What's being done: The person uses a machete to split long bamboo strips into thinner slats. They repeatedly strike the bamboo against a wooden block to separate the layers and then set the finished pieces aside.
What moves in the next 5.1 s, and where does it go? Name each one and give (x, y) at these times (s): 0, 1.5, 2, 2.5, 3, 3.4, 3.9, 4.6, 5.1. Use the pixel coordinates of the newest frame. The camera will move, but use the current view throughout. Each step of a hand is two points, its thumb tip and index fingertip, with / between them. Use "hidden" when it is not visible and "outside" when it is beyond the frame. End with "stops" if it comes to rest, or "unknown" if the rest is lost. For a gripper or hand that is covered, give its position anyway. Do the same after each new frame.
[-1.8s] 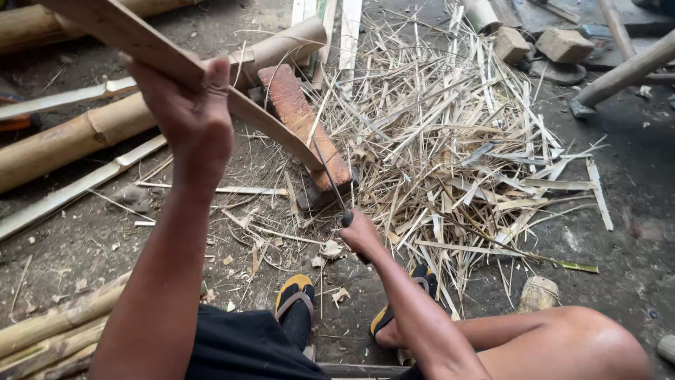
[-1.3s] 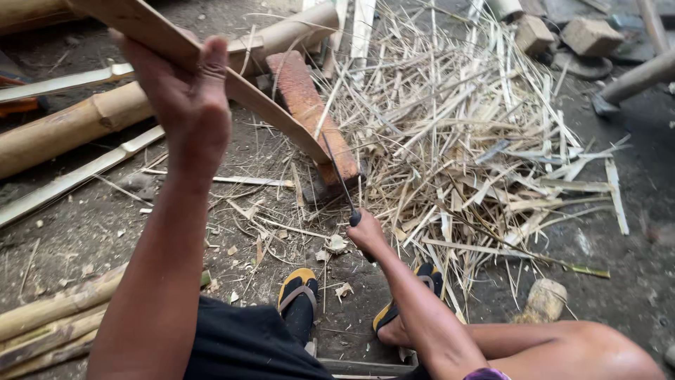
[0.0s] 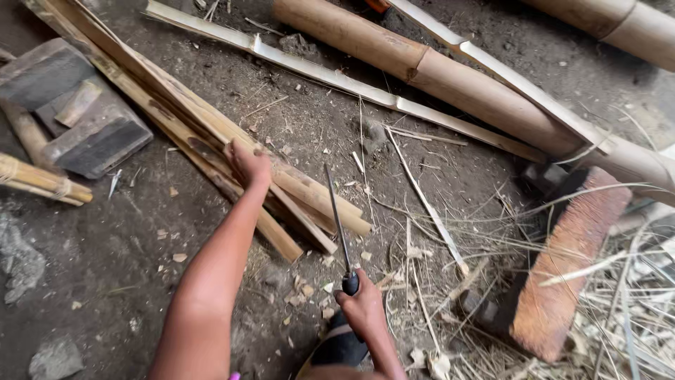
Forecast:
machete with black handle: (341, 234) (548, 321) outside (532, 365) (486, 368) (467, 349) (519, 356) (555, 347) (530, 327)
bamboo slat with tan outer skin: (206, 127) (268, 208) stops
long pale bamboo strip: (343, 82) (389, 196) (438, 242) (564, 310) (524, 307) (539, 322) (514, 314) (492, 285) (444, 266)
left hand: (260, 149)/(249, 138) (489, 238)/(494, 221) (408, 219)/(417, 213) (456, 319)/(463, 285) (406, 320)/(401, 302) (410, 329)/(406, 313) (400, 328)/(395, 313) (369, 285)/(367, 268) (388, 274)/(385, 264)
right hand: (340, 293)/(354, 275) (484, 327)/(495, 332) outside outside outside outside outside outside outside/(512, 377)

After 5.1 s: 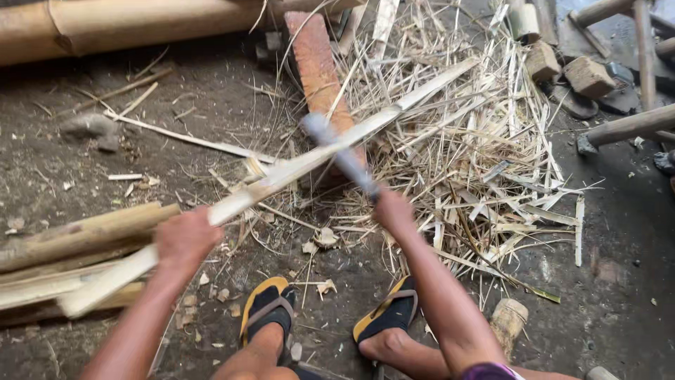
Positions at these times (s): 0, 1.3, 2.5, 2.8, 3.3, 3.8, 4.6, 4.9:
machete with black handle: (348, 164) (342, 170) (340, 175) (335, 172) (341, 172) (355, 137) (293, 215) (345, 167)
long pale bamboo strip: (280, 177) (240, 219) (208, 233) (194, 239) (201, 237) (209, 210) (215, 225) (219, 221)
thin split bamboo layer: hidden hidden (239, 211) (228, 210) (224, 215) (226, 169) (217, 209) (215, 155)
left hand: (224, 227)/(215, 223) (203, 241)/(193, 238) (226, 233)/(224, 232) (193, 258)/(188, 252) (181, 260)/(163, 261) (192, 250)/(173, 239) (182, 247)/(162, 259) (156, 276)/(139, 281)
right hand: (364, 213)/(365, 204) (365, 222)/(364, 207) (358, 226)/(362, 212) (352, 226)/(353, 218) (357, 220)/(360, 206) (379, 194)/(382, 179) (363, 229)/(360, 217) (391, 208)/(391, 200)

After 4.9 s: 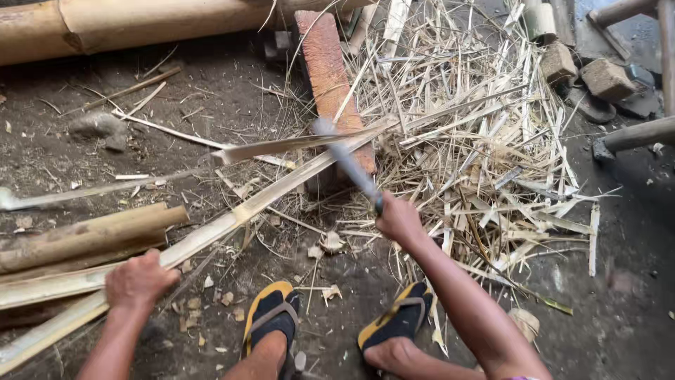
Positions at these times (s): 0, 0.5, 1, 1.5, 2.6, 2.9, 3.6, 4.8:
machete with black handle: (352, 169) (372, 191) (371, 211) (387, 223) (394, 219) (372, 209) (384, 214) (371, 210)
long pale bamboo strip: (227, 223) (226, 227) (226, 227) (226, 227) (230, 194) (204, 177) (204, 177) (193, 189)
thin split bamboo layer: (221, 157) (221, 157) (249, 168) (325, 186) (405, 141) (405, 141) hidden hidden
narrow pale bamboo sliver: (200, 139) (200, 139) (200, 139) (200, 139) (200, 139) (200, 139) (314, 181) hidden
left hand: (165, 274)/(148, 279) (208, 218)/(192, 200) (200, 191)/(201, 193) (312, 195)/(322, 180) (260, 180)/(252, 176) (272, 145)/(260, 133) (289, 206)/(296, 200) (190, 231)/(171, 211)
right hand: (398, 211)/(399, 203) (362, 230)/(370, 227) (346, 239)/(352, 241) (364, 259)/(373, 258) (373, 252)/(380, 250) (352, 242)/(359, 241) (367, 247)/(372, 246) (361, 250)/(370, 244)

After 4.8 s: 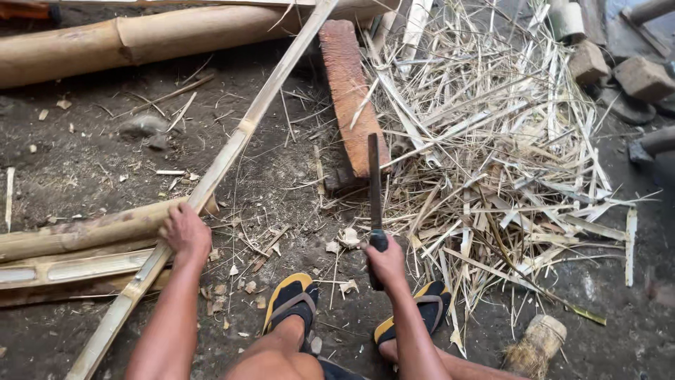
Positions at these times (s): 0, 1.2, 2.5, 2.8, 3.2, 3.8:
machete with black handle: (376, 206) (404, 207) (349, 186) (354, 181) (378, 165) (384, 149)
long pale bamboo strip: (209, 185) (311, 161) (373, 159) (368, 161) (358, 159) (308, 172)
left hand: (203, 222)/(187, 203) (248, 258)/(231, 251) (276, 225)/(271, 223) (271, 227)/(264, 225) (245, 236)/(238, 235) (192, 249)/(182, 244)
right hand: (365, 245)/(374, 239) (389, 230)/(387, 237) (357, 234)/(373, 230) (360, 232)/(376, 226) (379, 212)/(396, 212) (377, 202)/(390, 202)

